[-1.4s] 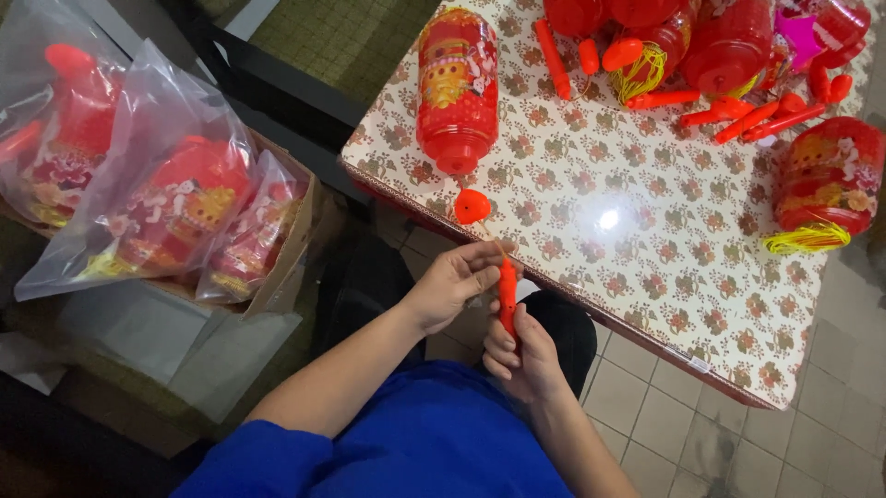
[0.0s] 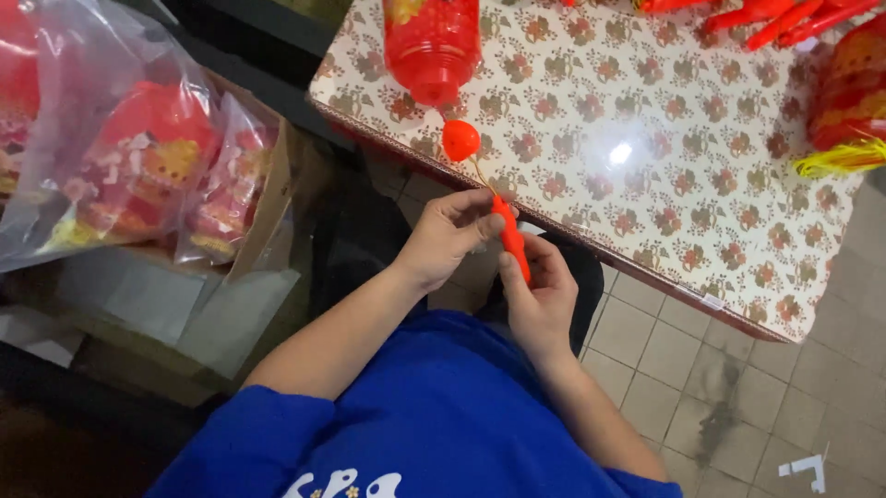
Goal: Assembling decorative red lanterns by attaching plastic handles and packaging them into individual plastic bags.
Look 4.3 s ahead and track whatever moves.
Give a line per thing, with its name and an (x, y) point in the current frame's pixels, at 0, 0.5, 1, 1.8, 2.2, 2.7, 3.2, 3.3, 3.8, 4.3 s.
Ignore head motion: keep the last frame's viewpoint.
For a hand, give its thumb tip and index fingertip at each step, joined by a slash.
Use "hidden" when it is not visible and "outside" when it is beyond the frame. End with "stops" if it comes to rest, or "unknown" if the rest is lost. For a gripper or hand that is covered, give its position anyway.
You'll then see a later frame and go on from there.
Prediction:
red plastic lantern handle with heart ornament on a cord: (511, 238) (505, 231) (499, 233) (492, 239) (499, 239) stops
left hand: (514, 217)/(512, 198) (506, 223)/(508, 193) (496, 218)/(504, 193) (491, 220)/(503, 207) (495, 218)/(512, 202) (501, 225)/(511, 206) stops
right hand: (503, 255)/(515, 237) (500, 253)/(499, 242) (493, 256)/(494, 234) (507, 248)/(481, 261) (504, 255)/(484, 251) (505, 249)/(481, 253) (503, 250)/(483, 252) (503, 251)/(483, 250) (505, 250)/(483, 244) (508, 251)/(487, 242)

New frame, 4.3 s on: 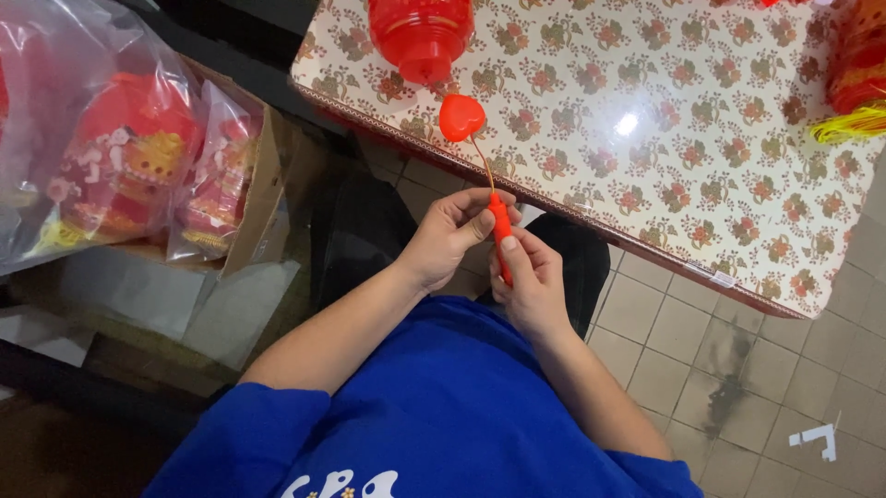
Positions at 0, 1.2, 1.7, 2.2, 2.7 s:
right hand: (506, 237)/(484, 228) (506, 238)/(486, 243) (504, 243)/(487, 228) (510, 236)/(484, 224) (505, 232)/(492, 253)

